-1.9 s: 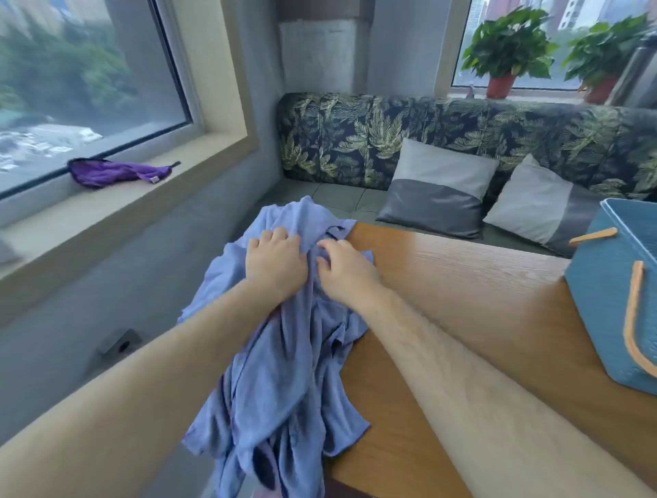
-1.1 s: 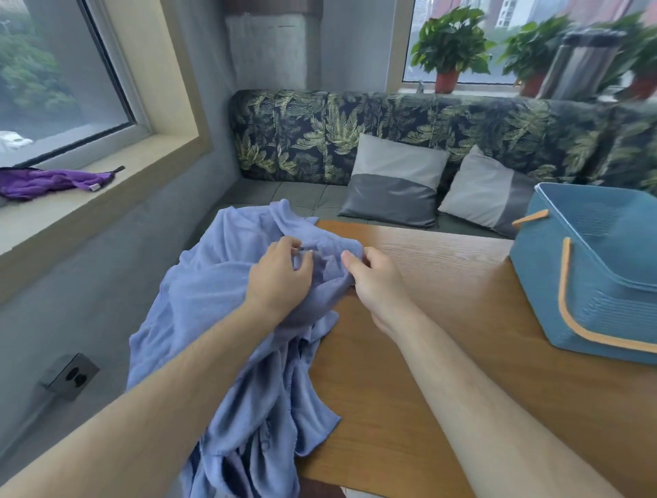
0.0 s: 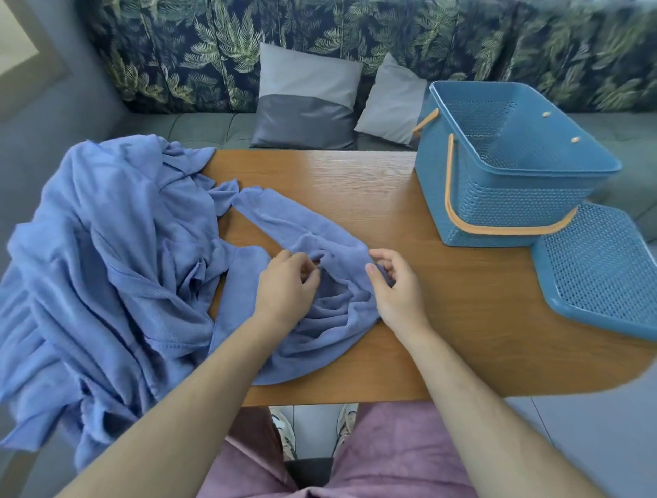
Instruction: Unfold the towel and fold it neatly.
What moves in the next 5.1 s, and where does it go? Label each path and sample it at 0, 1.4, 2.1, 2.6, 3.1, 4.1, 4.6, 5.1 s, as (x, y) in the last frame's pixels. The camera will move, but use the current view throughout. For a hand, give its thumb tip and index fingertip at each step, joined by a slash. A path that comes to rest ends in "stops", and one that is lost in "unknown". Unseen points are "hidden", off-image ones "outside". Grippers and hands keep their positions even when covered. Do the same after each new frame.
blue towel: (313, 293) (310, 220) (321, 311) (316, 281) (342, 281) (326, 244) stops
left hand: (314, 267)/(309, 277) (214, 126)/(194, 118) (251, 329)/(252, 322) (171, 213)/(127, 210) (197, 111)/(203, 79) (257, 282)/(247, 286) (246, 291)/(248, 291) (320, 269)/(315, 242)
right hand: (370, 266)/(369, 256) (441, 124)/(433, 114) (393, 311)/(388, 306) (470, 216)/(457, 206) (474, 60)/(464, 53) (401, 278)/(412, 270) (399, 288)/(399, 284) (330, 276)/(341, 248)

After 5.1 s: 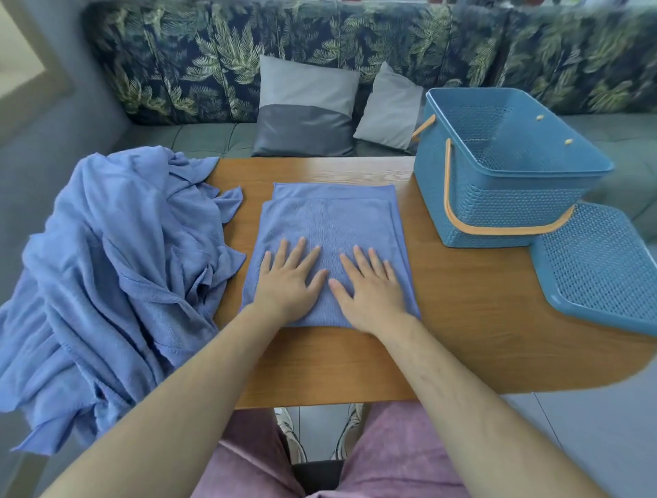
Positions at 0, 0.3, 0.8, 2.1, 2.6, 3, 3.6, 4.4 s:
blue towel: (330, 252) (333, 282) (334, 305) (336, 311) (340, 296) (339, 295) (339, 291) (336, 268)
left hand: (324, 272)/(318, 246) (323, 305)/(316, 278) (324, 282)/(323, 263) (304, 230)/(288, 233) (280, 218)/(276, 219) (277, 217)/(276, 218) (263, 212)/(266, 217) (135, 108)/(103, 92)
right hand: (333, 279)/(344, 252) (340, 317)/(350, 283) (342, 297)/(349, 271) (397, 232)/(400, 235) (399, 218)/(406, 226) (394, 219)/(395, 223) (407, 241)/(406, 244) (548, 136)/(559, 97)

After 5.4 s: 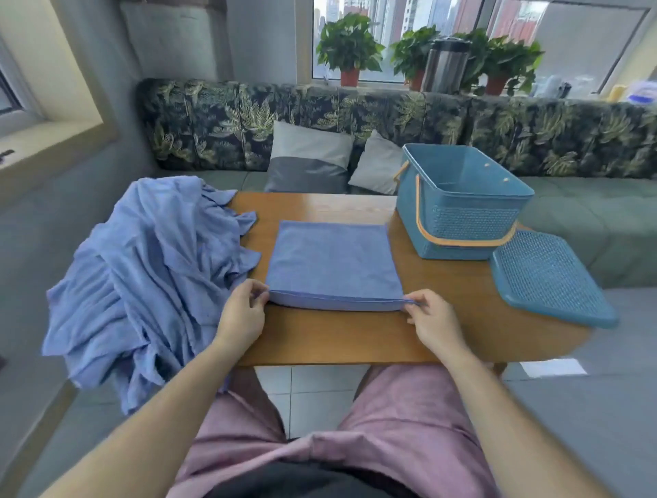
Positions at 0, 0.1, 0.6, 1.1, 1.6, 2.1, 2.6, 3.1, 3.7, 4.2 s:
blue towel: (334, 265) (335, 267) (329, 280) (330, 304) (331, 304) (329, 290) (327, 282) (329, 282) (331, 283) (324, 288)
left hand: (264, 295)/(267, 296) (269, 302)/(271, 302) (262, 298)/(264, 296) (260, 302)/(267, 300) (255, 302)/(271, 295) (268, 262)/(281, 264) (278, 266)/(276, 254) (284, 262)/(279, 247) (318, 272)/(315, 255) (305, 287)/(287, 283)
right hand: (410, 308)/(404, 303) (412, 311)/(406, 308) (406, 306)/(402, 302) (410, 305)/(399, 306) (409, 309)/(397, 304) (389, 278)/(378, 263) (378, 268)/(380, 251) (377, 267)/(394, 248) (355, 279)/(369, 263) (347, 293)/(341, 274)

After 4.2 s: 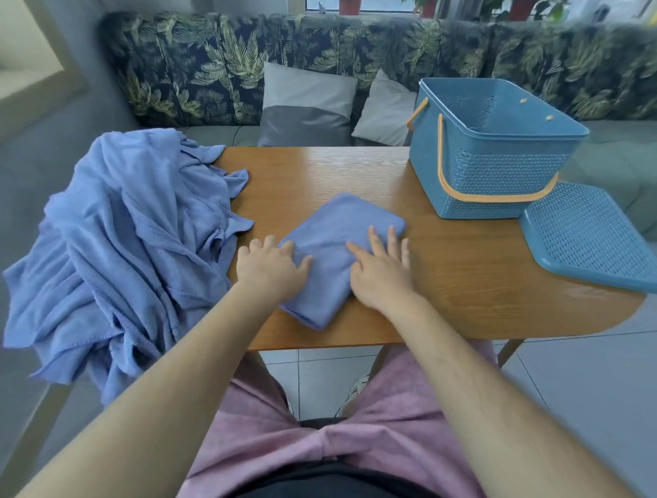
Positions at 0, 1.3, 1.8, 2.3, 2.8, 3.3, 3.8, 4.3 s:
blue towel: (331, 257) (328, 273) (331, 278) (328, 280) (331, 286) (334, 285) (336, 282) (320, 244)
left hand: (309, 257)/(287, 252) (312, 336)/(322, 310) (291, 292)/(294, 285) (296, 283)/(290, 270) (290, 300)/(295, 270) (295, 294)/(302, 274) (320, 312)/(323, 279) (312, 265)/(315, 242)
right hand: (357, 262)/(349, 240) (360, 339)/(342, 310) (372, 286)/(372, 266) (370, 288)/(364, 282) (376, 296)/(362, 264) (380, 279)/(372, 261) (344, 305)/(348, 275) (333, 264)/(339, 238)

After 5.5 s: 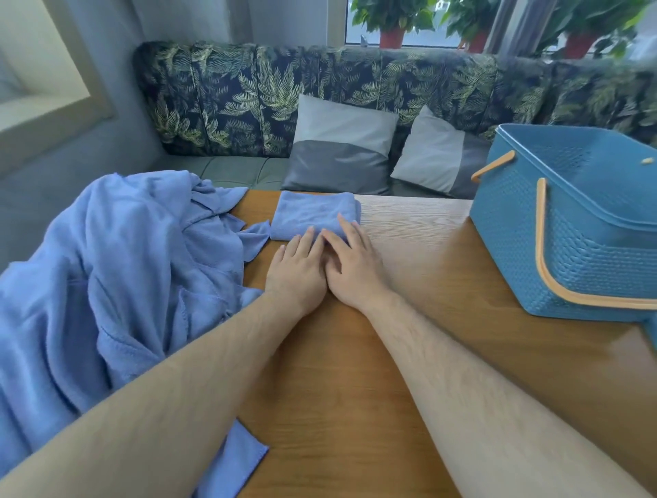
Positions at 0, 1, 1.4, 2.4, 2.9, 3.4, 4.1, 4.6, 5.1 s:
blue towel with Yoga Fitness print: hidden (148, 303) (220, 298) (376, 369) (402, 385) (385, 378) (347, 300) (380, 269) (421, 354)
left hand: (322, 258)/(319, 230) (118, 242)/(132, 242) (188, 268)/(201, 245) (341, 333)/(325, 331) (425, 345)/(411, 358) (348, 287)/(343, 297) (229, 193)/(236, 154) outside (247, 101)/(252, 77)
right hand: (330, 256)/(325, 230) (167, 234)/(175, 243) (250, 253)/(248, 257) (464, 327)/(476, 342) (456, 363)/(460, 373) (470, 326)/(476, 338) (516, 254)/(497, 211) outside outside

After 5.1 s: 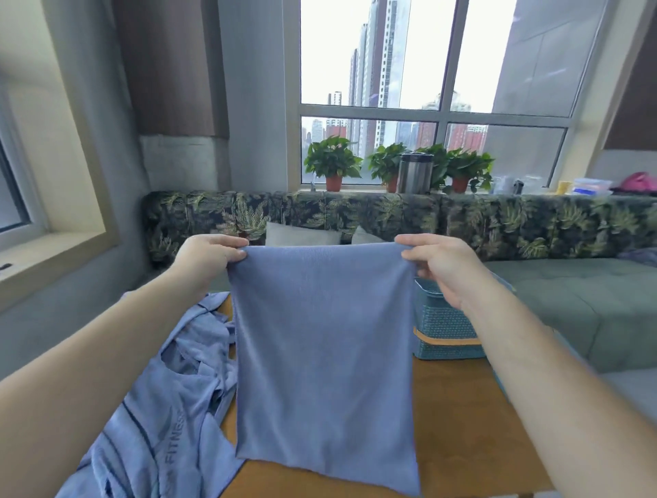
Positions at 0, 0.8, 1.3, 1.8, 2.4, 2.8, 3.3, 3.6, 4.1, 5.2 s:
blue towel with Yoga Fitness print: (325, 359) (331, 361) (330, 382) (328, 390) (329, 428) (329, 439) (319, 443) (322, 436) (321, 433) (326, 433)
left hand: (245, 254)/(247, 244) (260, 382)/(257, 380) (252, 429)/(258, 416) (320, 405)/(311, 378) (317, 416)/(310, 389) (320, 363)/(322, 364) (311, 363)/(307, 359) (296, 364)/(294, 360) (296, 361)/(286, 355) (274, 345)/(271, 346)
right hand: (403, 256)/(396, 241) (402, 384)/(404, 382) (409, 429)/(404, 416) (338, 414)/(347, 386) (328, 419)/(333, 391) (330, 365)/(330, 362) (332, 360)/(332, 364) (322, 360)/(321, 360) (343, 362)/(345, 355) (366, 345)/(367, 344)

